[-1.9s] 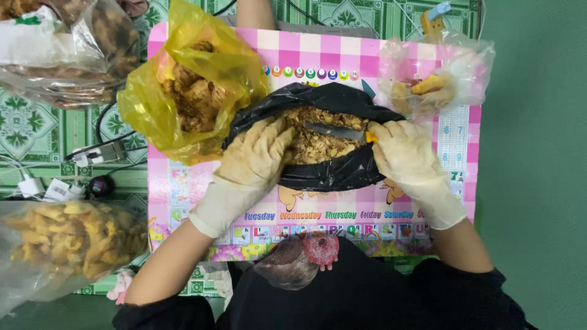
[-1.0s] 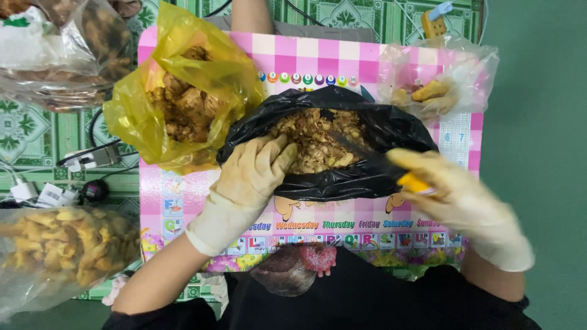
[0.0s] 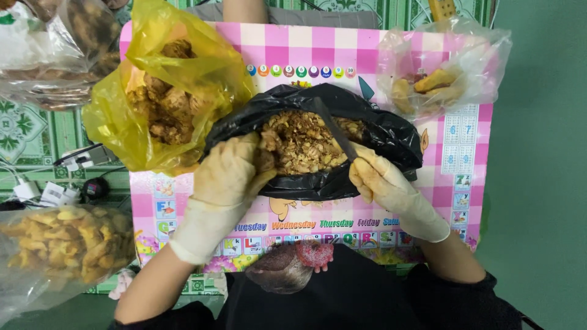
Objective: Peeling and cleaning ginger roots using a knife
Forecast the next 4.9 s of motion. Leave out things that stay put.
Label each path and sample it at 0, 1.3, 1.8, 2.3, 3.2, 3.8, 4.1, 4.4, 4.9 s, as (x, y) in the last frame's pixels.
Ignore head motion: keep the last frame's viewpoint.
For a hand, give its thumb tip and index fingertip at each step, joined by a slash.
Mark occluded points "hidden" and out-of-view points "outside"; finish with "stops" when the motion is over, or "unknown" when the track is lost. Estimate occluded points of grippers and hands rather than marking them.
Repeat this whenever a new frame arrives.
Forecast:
knife with orange handle: (345, 145) (315, 171) (324, 170) stops
knobby ginger root piece: (267, 151) (297, 164) (300, 164) (302, 163) (302, 168) (301, 168) (300, 166) stops
left hand: (270, 177)/(257, 139) (301, 194)/(303, 149) (319, 185)/(308, 157) (311, 185)/(308, 151) (319, 190)/(312, 151) (311, 193)/(311, 156) (315, 187)/(311, 152) (317, 186)/(309, 152) (316, 184)/(306, 155)
right hand: (358, 156)/(345, 182) (339, 192)/(321, 155) (338, 188)/(327, 173) (326, 188)/(338, 192) (330, 193)/(327, 173) (332, 186)/(330, 177) (327, 189)/(330, 180) stops

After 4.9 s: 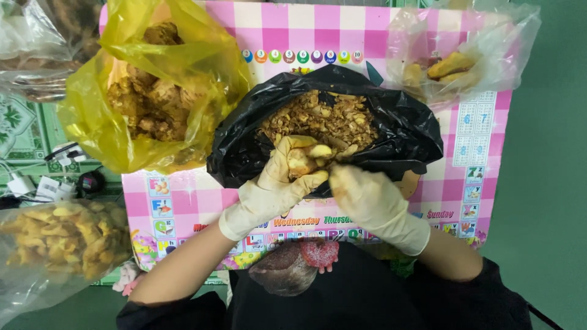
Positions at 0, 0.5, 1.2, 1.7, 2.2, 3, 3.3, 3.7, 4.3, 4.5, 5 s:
knife with orange handle: (328, 167) (325, 174) (331, 167) (329, 168) (326, 174) (327, 175) (327, 171) (323, 173) stops
right hand: (332, 186)/(337, 175) (330, 192)/(334, 183) (335, 185)/(338, 178) (335, 187)/(338, 177) (336, 190)/(332, 177) (331, 190)/(330, 165) (336, 196)/(333, 173) (333, 189)/(329, 169) (334, 196)/(330, 174) (333, 194)/(328, 170) (330, 190)/(336, 166)

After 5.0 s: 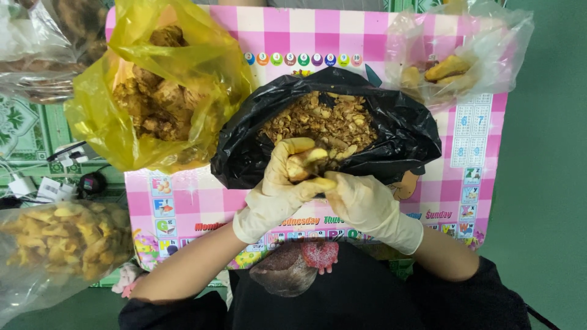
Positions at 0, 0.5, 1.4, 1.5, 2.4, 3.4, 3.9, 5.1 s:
knife with orange handle: (322, 176) (326, 169) (346, 148) (343, 150) (348, 164) (346, 166) (356, 152) (330, 193)
knobby ginger root piece: (305, 163) (303, 165) (296, 171) (306, 190) (299, 175) (311, 162) (306, 164) (313, 177)
left hand: (328, 188)/(312, 144) (329, 177)/(311, 146) (326, 185)/(301, 151) (326, 191)/(319, 155) (318, 191)/(317, 140) (304, 166)/(316, 138) (316, 184)/(312, 137) (323, 193)/(322, 160)
right hand: (329, 190)/(334, 166) (335, 191)/(332, 168) (351, 170)/(348, 157) (350, 170)/(345, 162) (353, 171)/(341, 170) (353, 178)/(343, 138) (361, 172)/(364, 123) (339, 205)/(327, 175)

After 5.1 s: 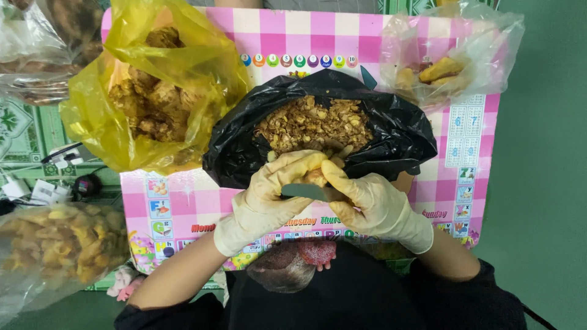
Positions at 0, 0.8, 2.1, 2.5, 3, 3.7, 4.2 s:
knife with orange handle: (328, 194) (344, 160) (324, 196) (324, 200) (324, 193) (319, 195) (318, 172)
knobby ginger root piece: (312, 178) (312, 166) (305, 177) (307, 182) (310, 176) (309, 182) (310, 163)
left hand: (322, 195)/(321, 161) (320, 182)/(312, 136) (295, 172)/(317, 143) (295, 182)/(317, 150) (296, 195)/(319, 166) (300, 185)/(310, 167) (299, 170)/(313, 152)
right hand: (338, 206)/(326, 176) (347, 169)/(341, 143) (331, 205)/(321, 168) (333, 209)/(325, 173) (330, 204)/(325, 170) (331, 204)/(324, 163) (326, 178)/(322, 133)

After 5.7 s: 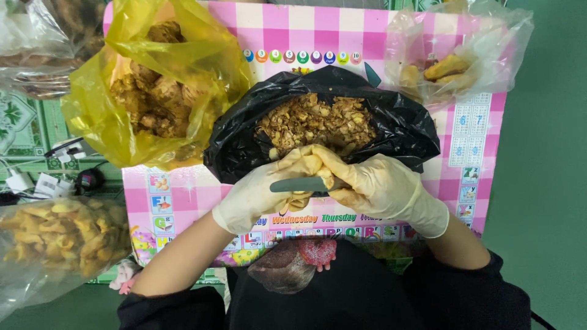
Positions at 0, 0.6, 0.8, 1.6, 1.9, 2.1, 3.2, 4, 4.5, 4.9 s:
knife with orange handle: (319, 184) (326, 185) (323, 180) (321, 173) (321, 184) (320, 177) (340, 165) (323, 174) (315, 170) (329, 162)
knobby ginger root piece: (314, 171) (315, 174) (311, 169) (309, 166) (314, 176) (312, 170) (306, 164) (301, 157) stops
left hand: (302, 170)/(316, 151) (305, 164)/(320, 151) (308, 189)/(310, 148) (299, 163)/(321, 148) (308, 182)/(329, 155) (308, 167)/(331, 165) (311, 194)/(310, 145) (299, 181)/(290, 140) (302, 178)/(288, 136) (305, 165)/(292, 131)
right hand: (337, 194)/(323, 149) (344, 190)/(328, 155) (342, 188)/(326, 150) (327, 185)/(321, 150) (335, 187)/(324, 159) (328, 187)/(321, 158) (348, 183)/(331, 139) (331, 194)/(323, 150) (322, 184)/(311, 151) (334, 179)/(319, 142)

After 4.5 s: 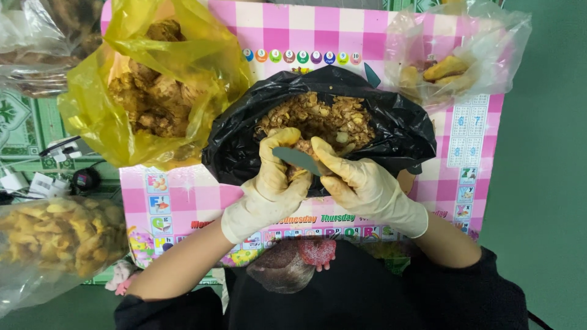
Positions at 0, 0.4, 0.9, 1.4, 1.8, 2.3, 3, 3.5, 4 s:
knife with orange handle: (317, 169) (330, 161) (344, 154) (331, 180) (330, 189) (325, 170) (344, 147) (344, 143) (334, 157)
knobby ginger root piece: (301, 157) (302, 152) (304, 150) (305, 156) (304, 160) (305, 154) (297, 145) (300, 143) (302, 148)
left hand: (303, 176)/(291, 134) (306, 164)/(294, 130) (311, 164)/(299, 116) (309, 186)/(307, 136) (304, 180)/(312, 127) (315, 181)/(306, 128) (312, 160)/(287, 125) (312, 160)/(294, 120) (315, 170)/(300, 127)
right hand: (324, 183)/(313, 150) (336, 178)/(321, 141) (354, 155)/(342, 130) (340, 200)/(331, 153) (344, 201)/(326, 152) (334, 187)/(329, 146) (348, 158)/(342, 116) (343, 160)/(340, 126) (341, 176)/(334, 135)

